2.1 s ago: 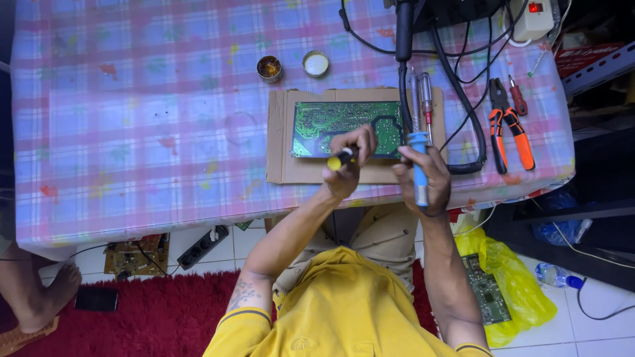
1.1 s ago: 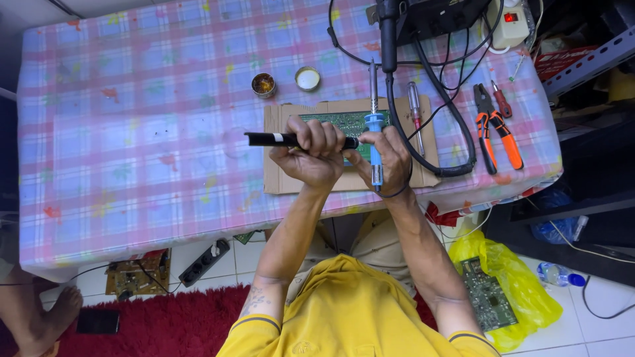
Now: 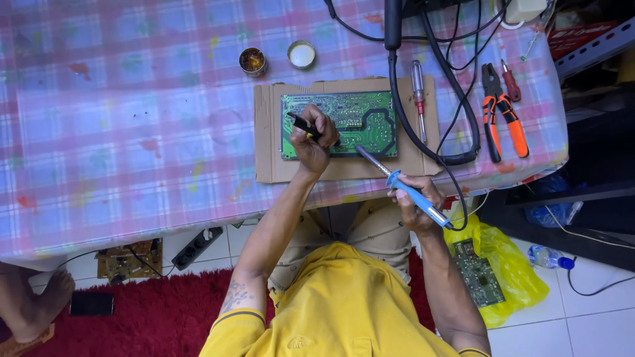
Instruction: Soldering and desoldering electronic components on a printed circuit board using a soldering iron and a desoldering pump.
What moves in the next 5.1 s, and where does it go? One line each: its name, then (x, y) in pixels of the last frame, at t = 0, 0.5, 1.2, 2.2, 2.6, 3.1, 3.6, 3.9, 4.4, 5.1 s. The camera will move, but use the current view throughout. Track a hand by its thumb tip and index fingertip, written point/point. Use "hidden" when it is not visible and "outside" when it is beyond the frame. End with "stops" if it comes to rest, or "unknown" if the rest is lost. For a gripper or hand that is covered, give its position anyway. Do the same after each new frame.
blue soldering iron: (396, 180) (389, 178) (391, 178) (389, 176) (389, 176) (388, 175) (387, 176) (388, 179) (409, 188) (386, 122)
black and yellow desoldering pump: (310, 130) (309, 132) (309, 131) (308, 132) (307, 132) (318, 112) (328, 110) (332, 118) (298, 110) (321, 146)
left hand: (301, 127)/(319, 128) (301, 130)/(321, 133) (300, 130)/(321, 134) (296, 131)/(320, 133) (296, 130)/(320, 134) (304, 104)/(325, 106) (316, 103)/(336, 106) (321, 113)/(343, 115) (290, 115)/(309, 107) (275, 177)/(333, 160)
right hand: (398, 188)/(398, 179) (390, 185)/(389, 177) (391, 187)/(389, 178) (389, 185)/(387, 177) (392, 184)/(391, 176) (392, 182)/(391, 176) (392, 183)/(391, 178) (392, 187)/(392, 180) (415, 195)/(415, 185) (358, 155)/(370, 130)

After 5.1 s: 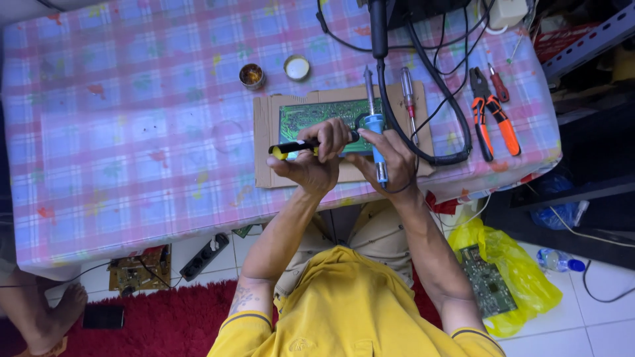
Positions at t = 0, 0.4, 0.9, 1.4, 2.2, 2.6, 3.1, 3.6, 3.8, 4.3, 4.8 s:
blue soldering iron: (374, 123) (365, 115) (361, 110) (373, 114) (401, 157) (399, 166) (392, 169) (391, 173) (390, 173) (386, 176) (387, 179)
black and yellow desoldering pump: (310, 145) (295, 136) (290, 126) (280, 102) (291, 109) (292, 135) (307, 131) stops
left hand: (267, 174)/(322, 159) (250, 150)/(300, 153) (268, 130)/(295, 135) (233, 113)/(273, 92) (292, 114)/(295, 94) (269, 156)/(309, 142) (299, 126)/(317, 137) (301, 133)/(319, 143) stops
right hand: (349, 155)/(359, 131) (341, 143)/(351, 129) (335, 136)/(346, 124) (355, 137)/(357, 125) (403, 165)/(409, 147) (401, 172)/(407, 161) (394, 175)/(398, 166) (394, 180)/(398, 170) (392, 180)/(395, 170) (386, 184)/(383, 179) (384, 186)/(384, 181)

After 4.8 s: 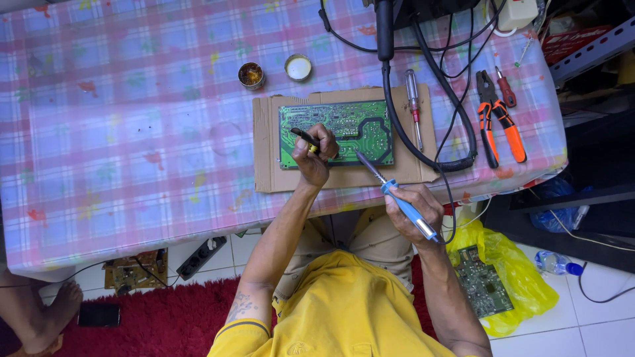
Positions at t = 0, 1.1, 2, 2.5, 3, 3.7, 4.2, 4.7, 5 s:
blue soldering iron: (391, 188) (395, 183) (387, 170) (390, 171) (401, 181) (398, 186) (398, 185) (399, 166) (365, 123)
black and yellow desoldering pump: (309, 140) (307, 144) (306, 147) (307, 147) (305, 148) (305, 150) (292, 159) (215, 93) (191, 70)
left hand: (303, 139)/(323, 150) (298, 141)/(323, 152) (294, 147)/(322, 155) (294, 149)/(322, 155) (292, 150)/(321, 156) (291, 151)/(320, 157) (255, 183)/(303, 164) (226, 84)/(227, 90) (205, 56)/(198, 63)
right hand: (388, 195)/(388, 190) (396, 189)/(400, 185) (388, 175)/(392, 169) (392, 176)/(397, 171) (406, 184)/(409, 179) (401, 192)/(406, 186) (401, 191)/(406, 184) (404, 171)/(408, 161) (372, 123)/(374, 117)

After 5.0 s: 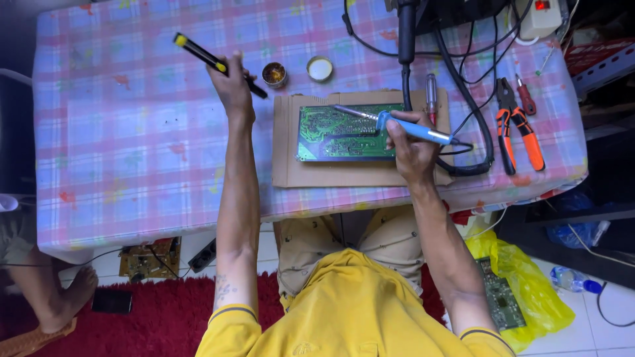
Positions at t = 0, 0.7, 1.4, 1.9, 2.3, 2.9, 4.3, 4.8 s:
blue soldering iron: (385, 121) (417, 149) (395, 112) (354, 151) (351, 159) stops
black and yellow desoldering pump: (220, 65) (257, 57) (268, 65) (286, 70) (307, 74) (341, 92) (360, 100) (359, 98)
small tin of brown flux: (274, 74) (273, 73) (284, 85) (299, 89) (316, 94) (345, 110) (361, 126) (359, 123)
clear-handled screwdriver with red collar: (432, 112) (432, 112) (432, 112) (432, 112) (432, 112) (433, 111) (400, 109) (414, 110)
left hand: (234, 53)/(227, 60) (292, 83)/(258, 71) (295, 100)/(271, 75) (311, 106)/(286, 80) (328, 112)/(305, 83) (350, 129)/(332, 101) (367, 147)/(352, 109) (366, 146)/(350, 106)
right hand: (392, 121)/(393, 116) (427, 156)/(427, 147) (416, 105)/(402, 107) (364, 166)/(368, 148) (361, 176)/(363, 159) (426, 114)/(436, 105) (388, 108)/(418, 86) (407, 104)/(429, 88)

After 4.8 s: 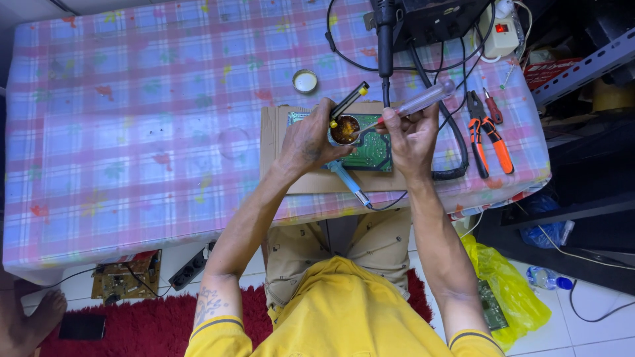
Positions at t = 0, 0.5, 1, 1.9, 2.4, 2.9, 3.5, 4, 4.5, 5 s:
black and yellow desoldering pump: (343, 107) (240, 89) (239, 93) (266, 124) (260, 128) (261, 130) (261, 131) (260, 130) (255, 129) (255, 126)
small tin of brown flux: (344, 130) (253, 105) stops
clear-handled screwdriver with red collar: (395, 115) (400, 151) (396, 154) (395, 150) (394, 150) (391, 151) (390, 150) (390, 150) (322, 105) (286, 90)
left hand: (351, 152)/(335, 115) (265, 117)/(239, 99) (264, 120)/(241, 104) (294, 159)/(266, 134) (290, 162)/(260, 140) (291, 163)/(260, 140) (292, 163)/(261, 141) (292, 162)/(260, 141) (291, 162)/(255, 139) (290, 160)/(256, 135)
right hand: (388, 112)/(408, 97) (388, 151)/(407, 146) (385, 158)/(402, 151) (386, 153)/(403, 146) (387, 153)/(403, 145) (385, 153)/(401, 146) (384, 153)/(401, 145) (382, 155)/(397, 147) (319, 113)/(330, 99) (286, 99)/(290, 84)

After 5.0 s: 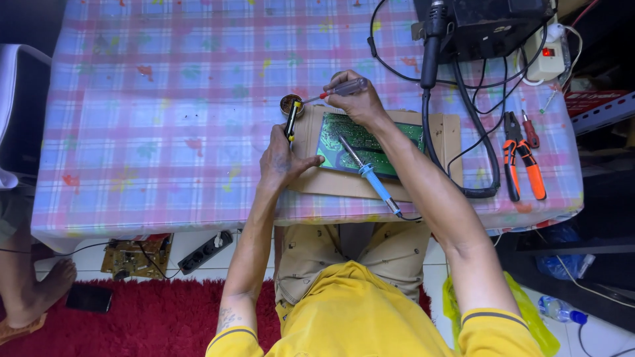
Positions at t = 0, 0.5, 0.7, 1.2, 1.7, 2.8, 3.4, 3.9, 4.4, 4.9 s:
black and yellow desoldering pump: (291, 124) (274, 95) (280, 84) (295, 94) (291, 93) (321, 141) (320, 144) (294, 139) (287, 106) (291, 105)
small tin of brown flux: (291, 105) (291, 105) (292, 102) (308, 113) (308, 109) (306, 123) stops
clear-handled screwdriver with red collar: (332, 92) (336, 92) (345, 88) (360, 87) (368, 103) (430, 174) (434, 174) (421, 153) (343, 113) (390, 109)
left hand: (321, 162)/(290, 133) (306, 130)/(274, 107) (305, 119)/(278, 96) (316, 128)/(294, 105) (319, 122)/(292, 105) (336, 169)/(320, 152) (335, 169)/(320, 152) (319, 163)/(300, 149) (315, 137)/(286, 115) (314, 137)/(287, 116)
right hand: (324, 101)/(330, 86) (325, 97)/(332, 83) (335, 89)/(344, 84) (351, 80)/(357, 89) (357, 110)/(365, 95) (422, 177)/(429, 170) (425, 179)/(431, 172) (413, 159)/(418, 149) (337, 122)/(339, 109) (380, 118)/(386, 103)

